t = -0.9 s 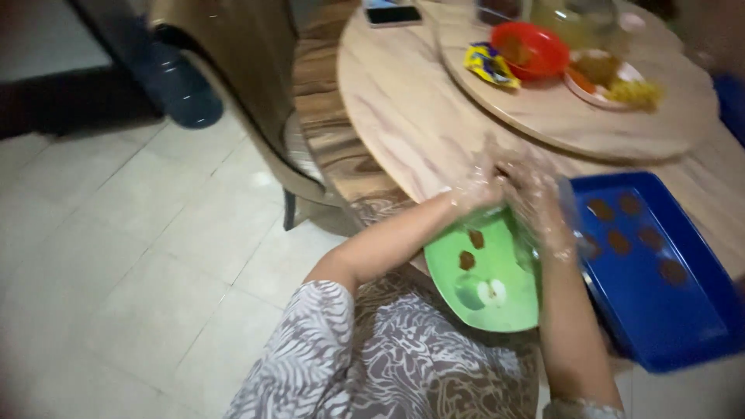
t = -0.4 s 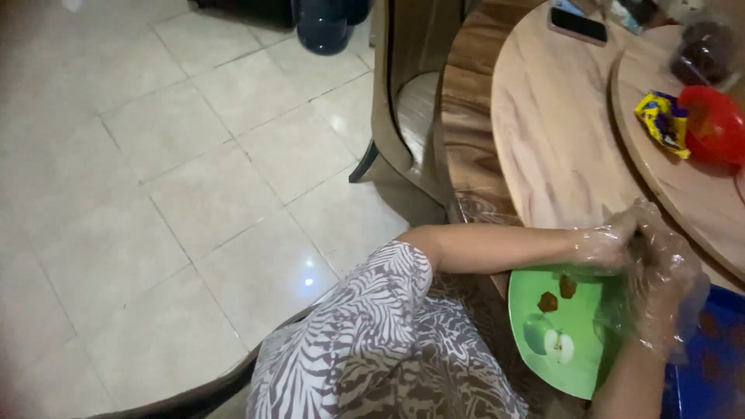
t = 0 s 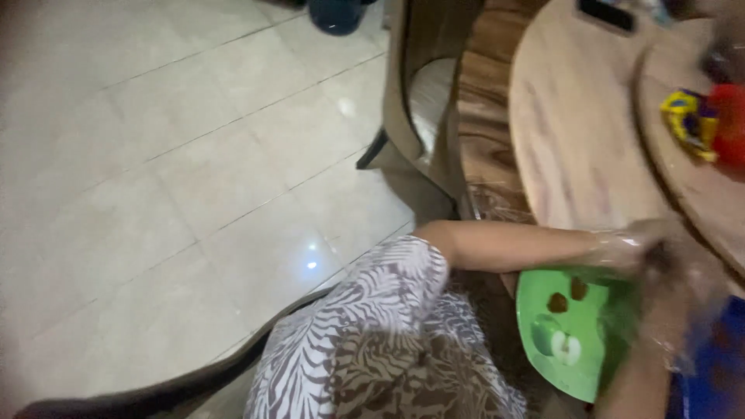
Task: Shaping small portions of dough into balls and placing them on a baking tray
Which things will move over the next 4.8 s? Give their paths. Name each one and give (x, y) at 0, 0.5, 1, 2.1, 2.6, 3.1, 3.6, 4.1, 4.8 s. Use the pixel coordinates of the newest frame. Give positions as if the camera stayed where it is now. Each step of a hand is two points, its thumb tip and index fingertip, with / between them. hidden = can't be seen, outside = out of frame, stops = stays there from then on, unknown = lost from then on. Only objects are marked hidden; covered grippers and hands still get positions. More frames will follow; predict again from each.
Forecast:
brown dough portion: (654, 251) (677, 242) (727, 268) (709, 263) (690, 262) (674, 260) (684, 262) (672, 250) (676, 254)
left hand: (677, 239)/(681, 239) (675, 261)/(697, 230) (734, 216)/outside (708, 207)/(714, 265) (713, 201)/(720, 244) (694, 193)/(712, 235) (711, 203)/(728, 247) (678, 194)/(702, 236) (671, 204)/(682, 241)
right hand: (665, 243)/(664, 251) (678, 222)/(679, 224) (702, 257)/(714, 246) (726, 265)/(725, 251) (722, 273)/(690, 239) (691, 256)/(729, 228) (711, 253)/(713, 245) (714, 252)/(730, 238) (691, 252)/(698, 248)

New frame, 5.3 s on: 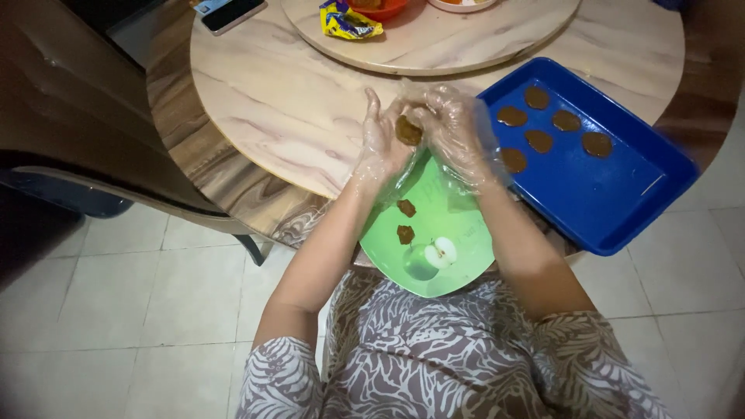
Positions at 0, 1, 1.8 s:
brown dough portion: (409, 129) (409, 125) (416, 106)
left hand: (370, 90)/(412, 87) (382, 97)/(430, 112) (385, 95)/(420, 106)
right hand: (410, 113)/(402, 102) (404, 136)/(397, 116) (409, 113)/(402, 99)

